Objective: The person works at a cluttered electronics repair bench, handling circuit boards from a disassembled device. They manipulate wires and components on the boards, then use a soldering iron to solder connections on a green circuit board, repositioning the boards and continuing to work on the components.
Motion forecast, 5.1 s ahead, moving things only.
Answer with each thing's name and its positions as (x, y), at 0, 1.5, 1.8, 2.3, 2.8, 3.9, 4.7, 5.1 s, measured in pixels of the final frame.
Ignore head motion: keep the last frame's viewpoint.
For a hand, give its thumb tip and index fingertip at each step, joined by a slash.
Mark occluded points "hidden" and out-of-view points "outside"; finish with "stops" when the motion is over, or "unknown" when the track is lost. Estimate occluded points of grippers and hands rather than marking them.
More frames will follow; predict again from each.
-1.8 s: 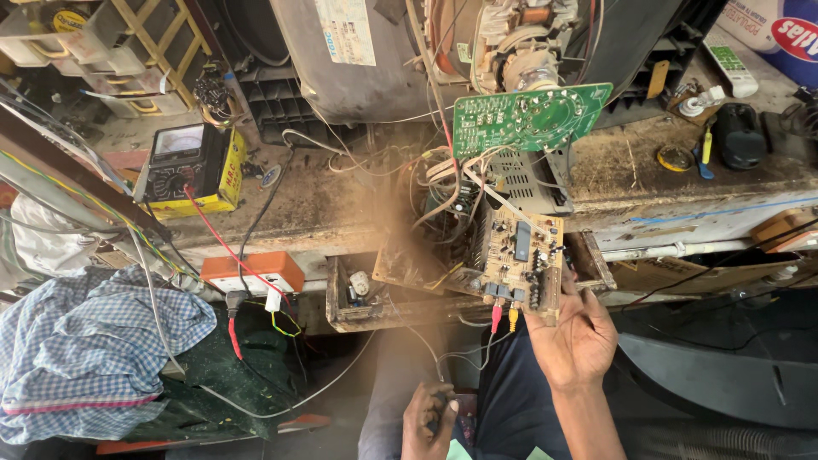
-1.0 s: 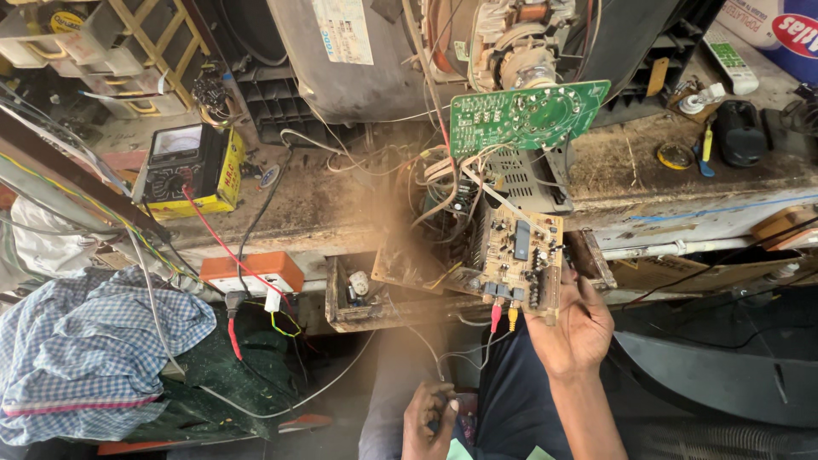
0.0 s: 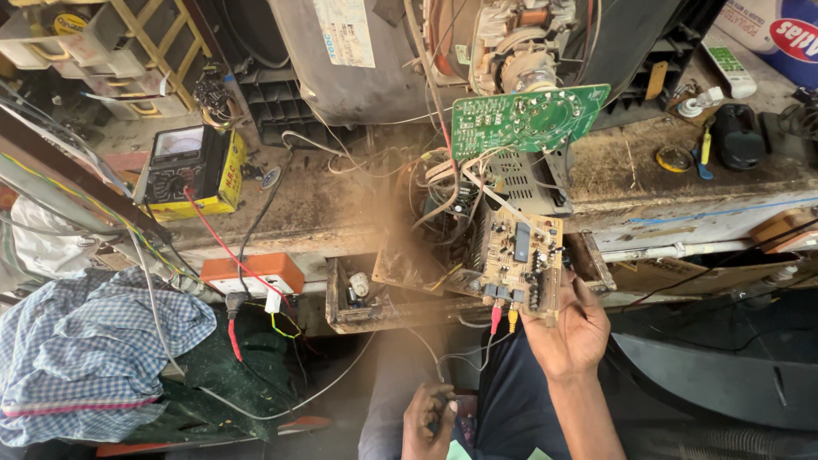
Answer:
thin AV cable with red and yellow plugs: (441, 360) (438, 374) (437, 375) (436, 376) (439, 363) stops
left hand: (454, 403)/(449, 387) (447, 411)/(446, 398) (448, 411)/(447, 399) (445, 415)/(443, 402) (450, 404)/(447, 398) (451, 404)/(448, 387) stops
right hand: (584, 280)/(575, 269) outside (717, 437)/(710, 416) (592, 286)/(568, 256) (593, 282)/(567, 250) (587, 278)/(569, 250) (581, 281)/(567, 256) (580, 279)/(565, 258)

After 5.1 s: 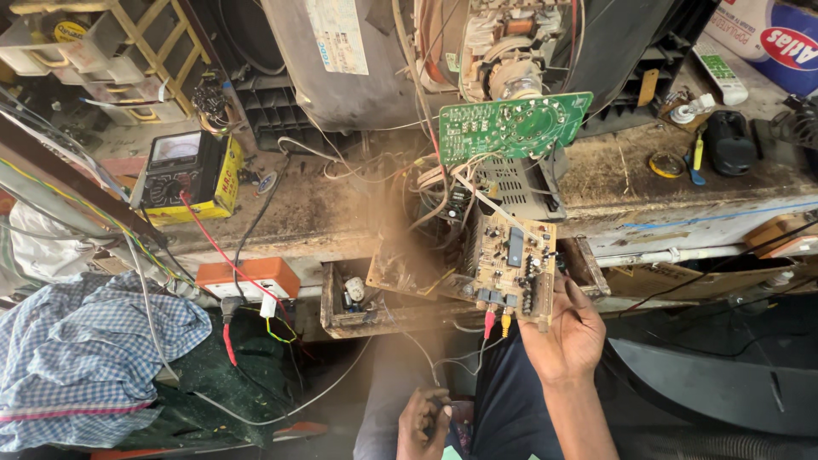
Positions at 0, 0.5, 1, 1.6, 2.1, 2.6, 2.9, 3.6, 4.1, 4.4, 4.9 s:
left hand: (447, 408)/(443, 391) (447, 409)/(444, 393) (447, 409)/(443, 391) (446, 408)/(444, 391) (448, 408)/(444, 391) (447, 408)/(444, 392) (447, 408)/(444, 392) (429, 393)/(426, 385) (331, 282)/(335, 279) (358, 279)/(358, 284) (371, 280)/(373, 283)
right hand: (574, 284)/(559, 263) (569, 280)/(558, 259) (572, 286)/(564, 272) (576, 281)/(556, 251) (571, 282)/(562, 265) (570, 275)/(548, 249) (567, 280)/(555, 259) (551, 273)/(550, 255) (562, 268)/(549, 263) (545, 286)/(544, 269) (539, 279)/(549, 262)

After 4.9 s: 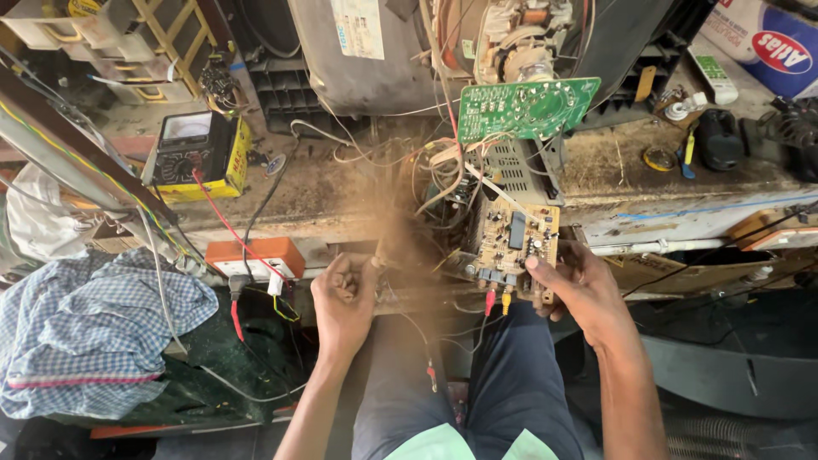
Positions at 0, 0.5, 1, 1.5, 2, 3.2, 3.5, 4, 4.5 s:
left hand: (376, 262)/(378, 265) (375, 262)/(380, 267) (375, 261)/(382, 265) (369, 265)/(373, 269) (377, 264)/(382, 267) (378, 288)/(378, 280) (390, 335)/(391, 325) (411, 377)/(412, 369) (413, 377)/(413, 367)
right hand: (536, 265)/(545, 250) (551, 264)/(551, 246) (553, 254)/(543, 236) (546, 234)/(541, 231) (550, 222)/(542, 225) (553, 250)/(549, 231) (556, 251)/(550, 234) (559, 246)/(551, 232) (570, 243)/(552, 222)

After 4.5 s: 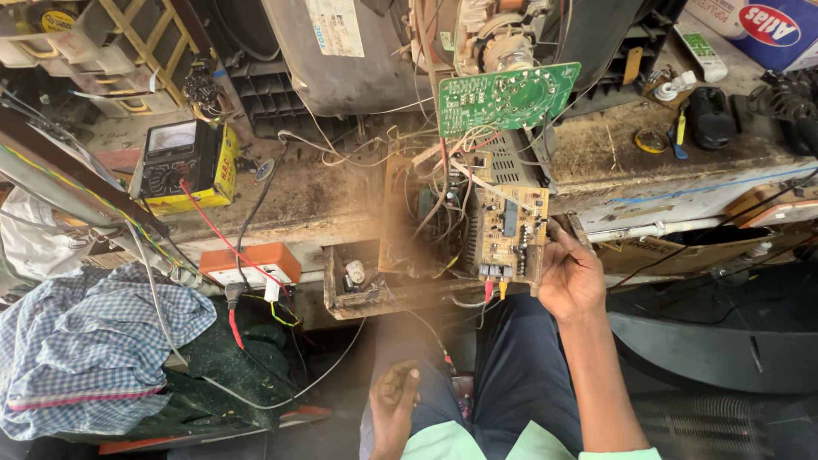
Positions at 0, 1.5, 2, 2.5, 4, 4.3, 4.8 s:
right hand: (565, 232)/(546, 213) (561, 233)/(543, 226) (552, 234)/(540, 230) (563, 237)/(547, 226) (542, 235)/(557, 218) (540, 229)/(550, 221) (548, 238)/(556, 223)

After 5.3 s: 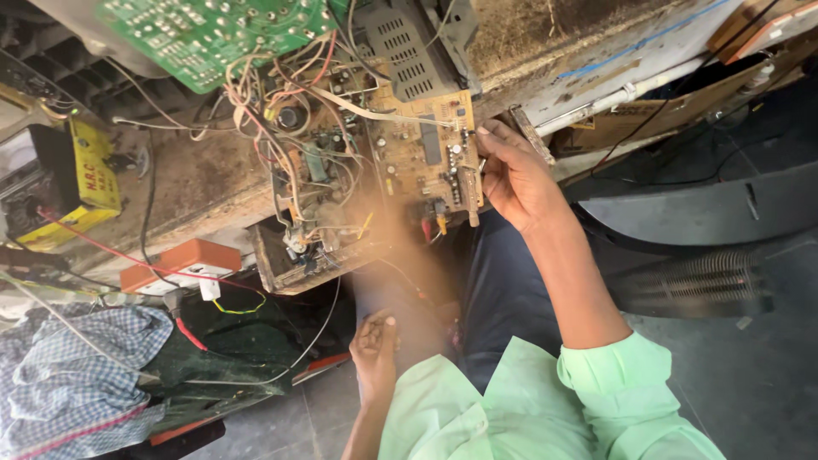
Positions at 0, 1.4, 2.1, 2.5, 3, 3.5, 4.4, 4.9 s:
tan circuit board: (415, 156) (439, 151) stops
left hand: (391, 321)/(391, 314) (402, 311)/(402, 302) (402, 310)/(401, 300) (402, 310)/(401, 300) (403, 311)/(402, 301) (400, 322)/(400, 315) (401, 312)/(400, 304) (401, 311)/(400, 302)
right hand: (485, 129)/(473, 125) (499, 127)/(489, 111) (504, 126)/(496, 117) (505, 128)/(493, 123) (507, 133)/(500, 120) (513, 134)/(497, 126) (514, 128)/(499, 121) (510, 129)/(490, 107)

